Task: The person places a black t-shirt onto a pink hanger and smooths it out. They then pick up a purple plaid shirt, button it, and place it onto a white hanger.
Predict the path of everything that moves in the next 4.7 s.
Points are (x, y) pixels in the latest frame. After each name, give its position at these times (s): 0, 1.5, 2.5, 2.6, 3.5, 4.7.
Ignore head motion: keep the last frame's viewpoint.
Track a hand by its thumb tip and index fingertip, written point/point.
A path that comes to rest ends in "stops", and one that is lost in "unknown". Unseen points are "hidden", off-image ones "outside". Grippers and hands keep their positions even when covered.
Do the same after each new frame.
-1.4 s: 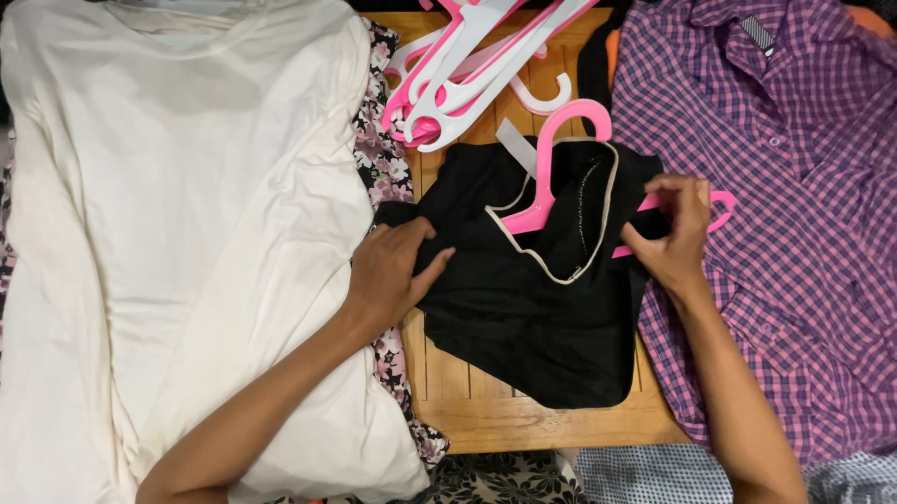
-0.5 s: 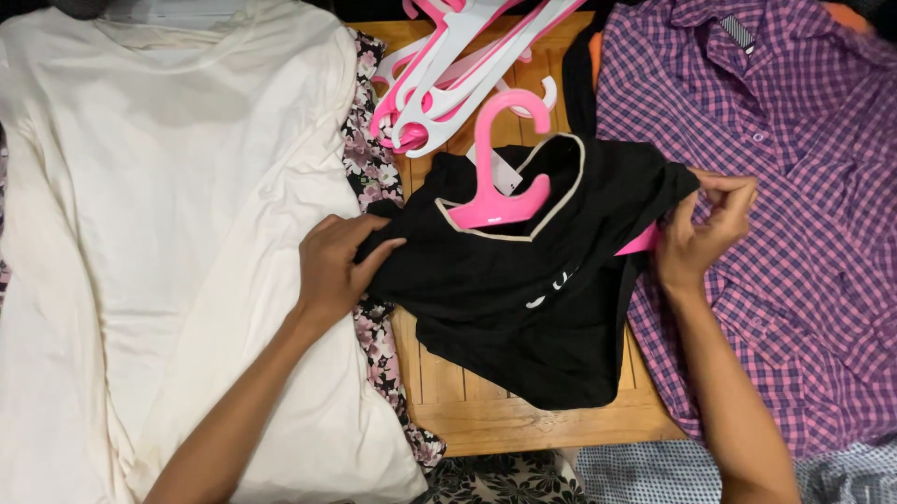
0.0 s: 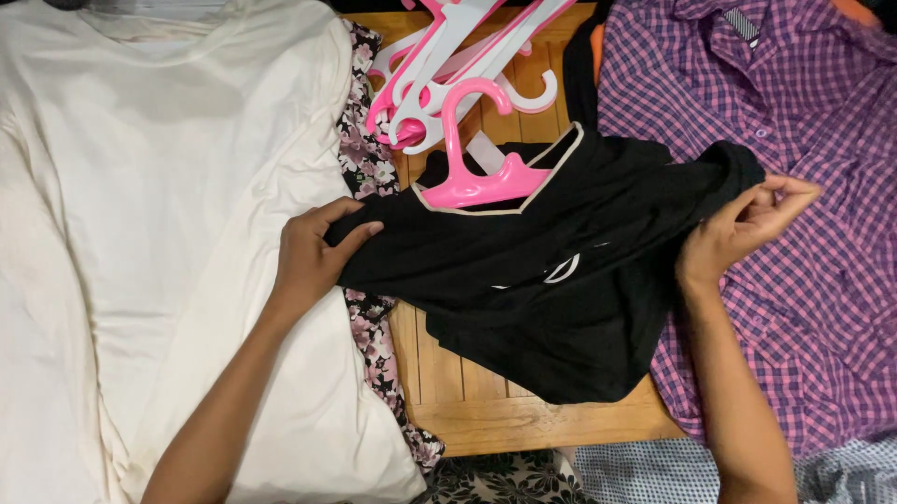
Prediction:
black t-shirt with white lettering: (547, 263) (557, 248) (547, 249) (548, 249) (548, 244) (552, 242)
pink plastic hanger: (474, 188) (463, 183) (460, 184) (460, 180) (459, 167) (469, 157)
left hand: (378, 224)/(370, 221) (382, 222)/(375, 218) (377, 221)/(369, 227) (375, 220)/(366, 226) (368, 214)/(360, 216) (365, 215)/(357, 204)
right hand: (767, 189)/(767, 184) (800, 172)/(780, 167) (706, 156)/(697, 169) (732, 153)/(718, 160) (767, 170)/(748, 180) (739, 164)/(721, 183)

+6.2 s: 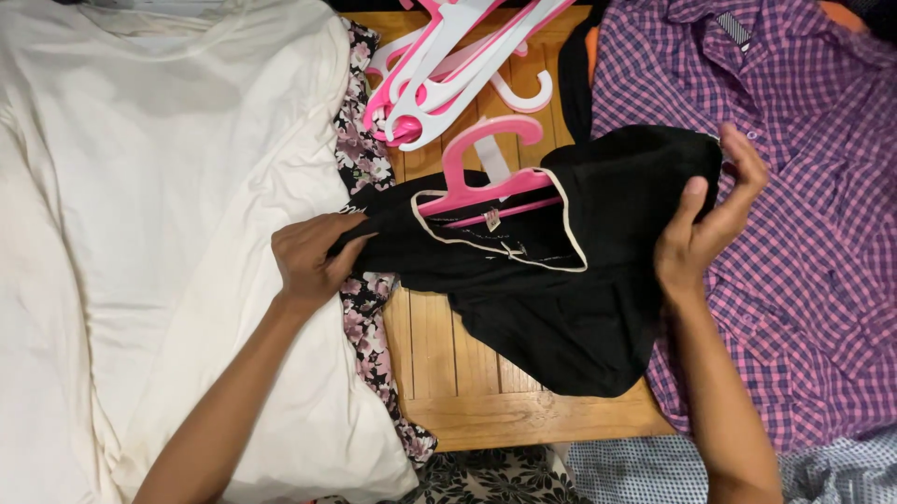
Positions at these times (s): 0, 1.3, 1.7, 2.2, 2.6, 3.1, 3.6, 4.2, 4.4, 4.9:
black t-shirt with white lettering: (554, 266) (515, 221) (542, 228) (561, 221) (568, 200) (580, 228) (541, 187) (499, 175) stops
pink plastic hanger: (476, 192) (412, 123) (433, 151) (437, 151) (421, 120) (455, 185) (396, 93) (263, 64) (298, 69) (320, 73)
left hand: (371, 233)/(364, 221) (333, 197)/(320, 220) (342, 210)/(324, 230) (348, 209)/(331, 230) (333, 196)/(320, 221) (351, 221)/(334, 240) (319, 186)/(297, 225) (262, 176)/(266, 218) (280, 177)/(273, 224) (291, 177)/(281, 224)
right hand: (705, 178)/(729, 138) (616, 185)/(616, 170) (645, 192)/(648, 180) (676, 178)/(703, 151) (743, 166)/(778, 129) (759, 184)/(890, 176) (759, 167)/(826, 133) (746, 180)/(774, 150) (694, 178)/(705, 144) (676, 184)/(705, 169)

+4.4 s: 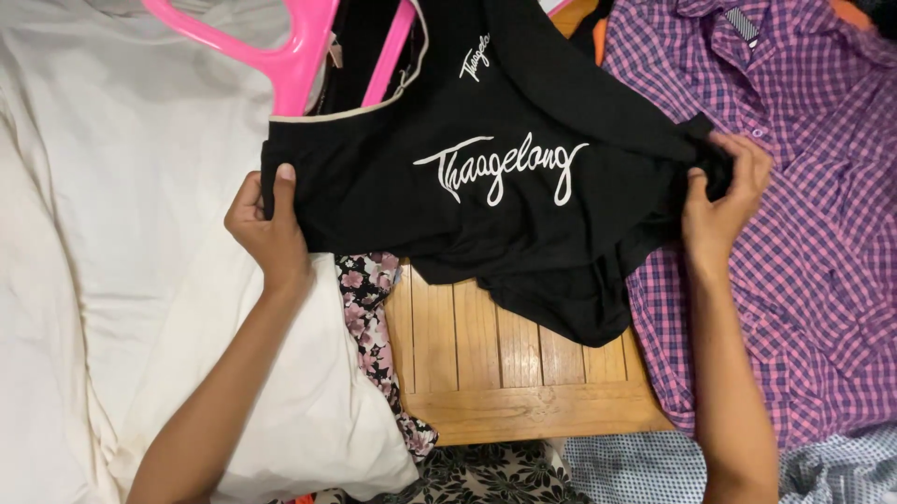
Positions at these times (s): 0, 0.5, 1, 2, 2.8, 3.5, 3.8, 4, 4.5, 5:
black t-shirt with white lettering: (498, 168) (500, 167) (521, 163) (499, 165) (511, 175) (522, 191) (525, 227) (504, 260) (304, 353) (175, 343)
pink plastic hanger: (301, 53) (325, 58) (289, 56) (296, 60) (308, 59) (428, 98) (445, 160) (447, 184) (141, 260) outside
left hand: (282, 165)/(274, 214) (293, 166)/(283, 214) (278, 164)/(263, 215) (280, 164)/(269, 214) (284, 165)/(277, 212) (304, 203)/(308, 193) (290, 213)/(288, 206) (257, 229)/(248, 224) outside outside
right hand: (702, 175)/(714, 141) (681, 180)/(711, 166) (780, 160)/(811, 154) (658, 213)/(664, 142) (786, 161)/(801, 144) (691, 184)/(697, 162) (732, 175)/(756, 116) (699, 169)/(725, 117) (570, 206)/(597, 167) (420, 201)/(440, 184)

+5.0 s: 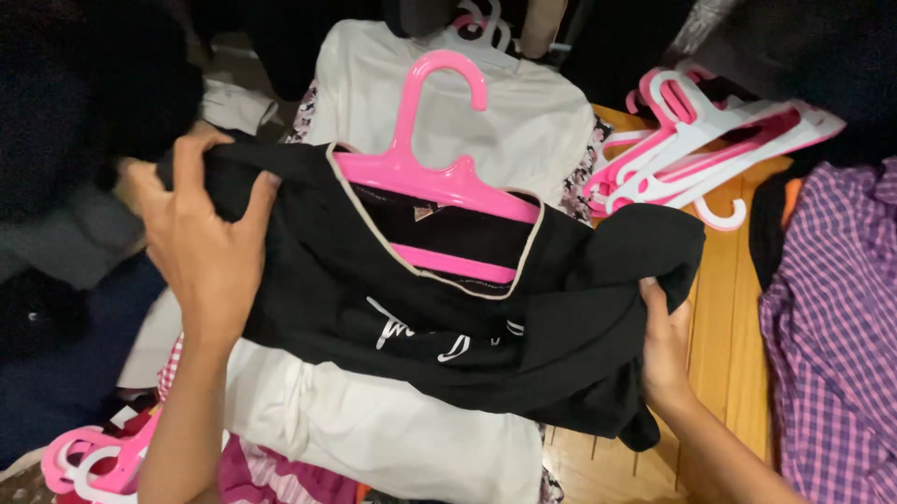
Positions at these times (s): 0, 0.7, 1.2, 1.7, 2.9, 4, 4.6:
black t-shirt with white lettering: (448, 322) (468, 144) (477, 133) (455, 112) (433, 226) (420, 223) (387, 225)
pink plastic hanger: (421, 179) (450, 31) (454, 29) (446, 42) stops
left hand: (264, 176)/(223, 142) (365, 26)/(343, 16) (386, 40)/(352, 12) (396, 142)/(420, 165) (364, 280)/(365, 245) (313, 260)/(329, 256) (256, 288)/(245, 305)
right hand: (650, 281)/(653, 271) (619, 100)/(611, 110) (594, 105)/(613, 94) (588, 86)/(618, 80) (466, 294)/(473, 282) (529, 313)/(524, 324) (488, 343)/(483, 343)

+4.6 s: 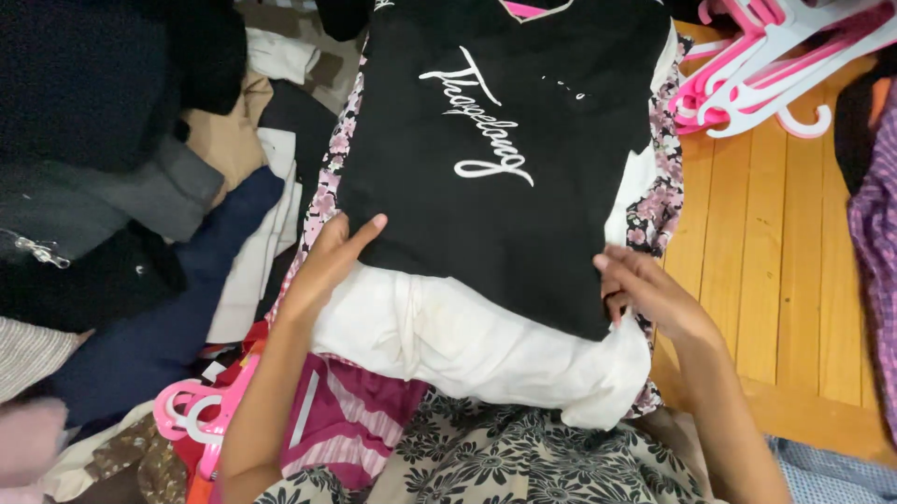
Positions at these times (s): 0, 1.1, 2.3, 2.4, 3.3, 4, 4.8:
black t-shirt with white lettering: (493, 147) (474, 168) (473, 195) (479, 202) (486, 203) (492, 188) (492, 175)
left hand: (371, 220)/(360, 239) (321, 215)/(329, 194) (243, 254)/(259, 219) (263, 266)/(247, 234) (370, 145)/(344, 119) (372, 58)/(344, 46) (340, 17)/(320, 11)
right hand: (598, 259)/(586, 263) (614, 259)/(601, 260) (716, 328)/(721, 350) (725, 340)/(732, 359) (640, 176)/(643, 153) (668, 72)/(694, 20) (694, 70)/(705, 26)

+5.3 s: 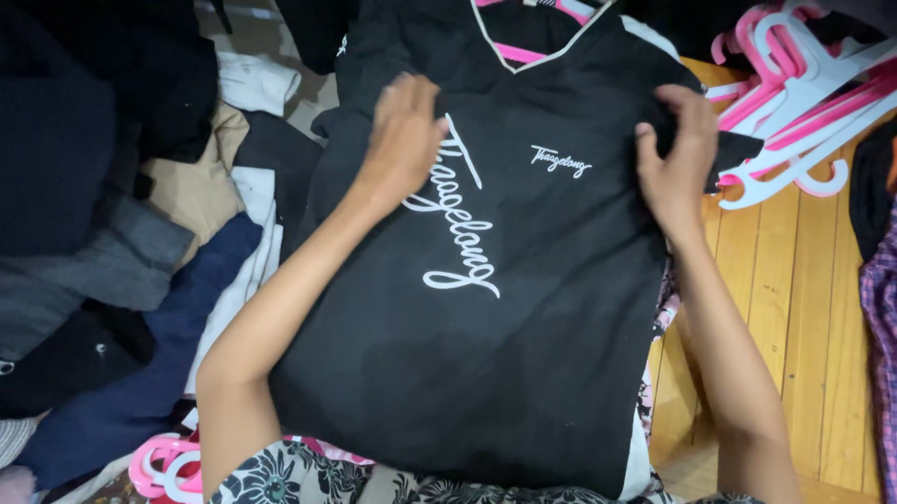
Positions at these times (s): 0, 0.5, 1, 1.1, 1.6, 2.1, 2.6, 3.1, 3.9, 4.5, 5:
black t-shirt with white lettering: (491, 238) (495, 234) (493, 230) (488, 228) (472, 238) (471, 245) (471, 246) (462, 234) stops
purple plaid shirt: (883, 336) (883, 336) (883, 336) (883, 336) (883, 336) (883, 336) (883, 336) (883, 336) (883, 336) outside outside
left hand: (444, 123)/(436, 90) (498, 79)/(475, 34) (489, 82)/(473, 39) (491, 104)/(472, 59) (486, 251)/(465, 204) (559, 303)/(560, 245) (565, 310)/(566, 255) (570, 312)/(566, 257) (695, 255)/(686, 195) (806, 269)/(828, 209) (827, 273)/(849, 226)
right hand: (645, 128)/(658, 95) (593, 109)/(608, 60) (589, 107)/(604, 69) (586, 124)/(599, 92) (613, 278)/(627, 238) (654, 316)/(660, 328) (598, 442)/(668, 351) outside/(619, 469) (728, 359)/(736, 330) (884, 304)/outside outside

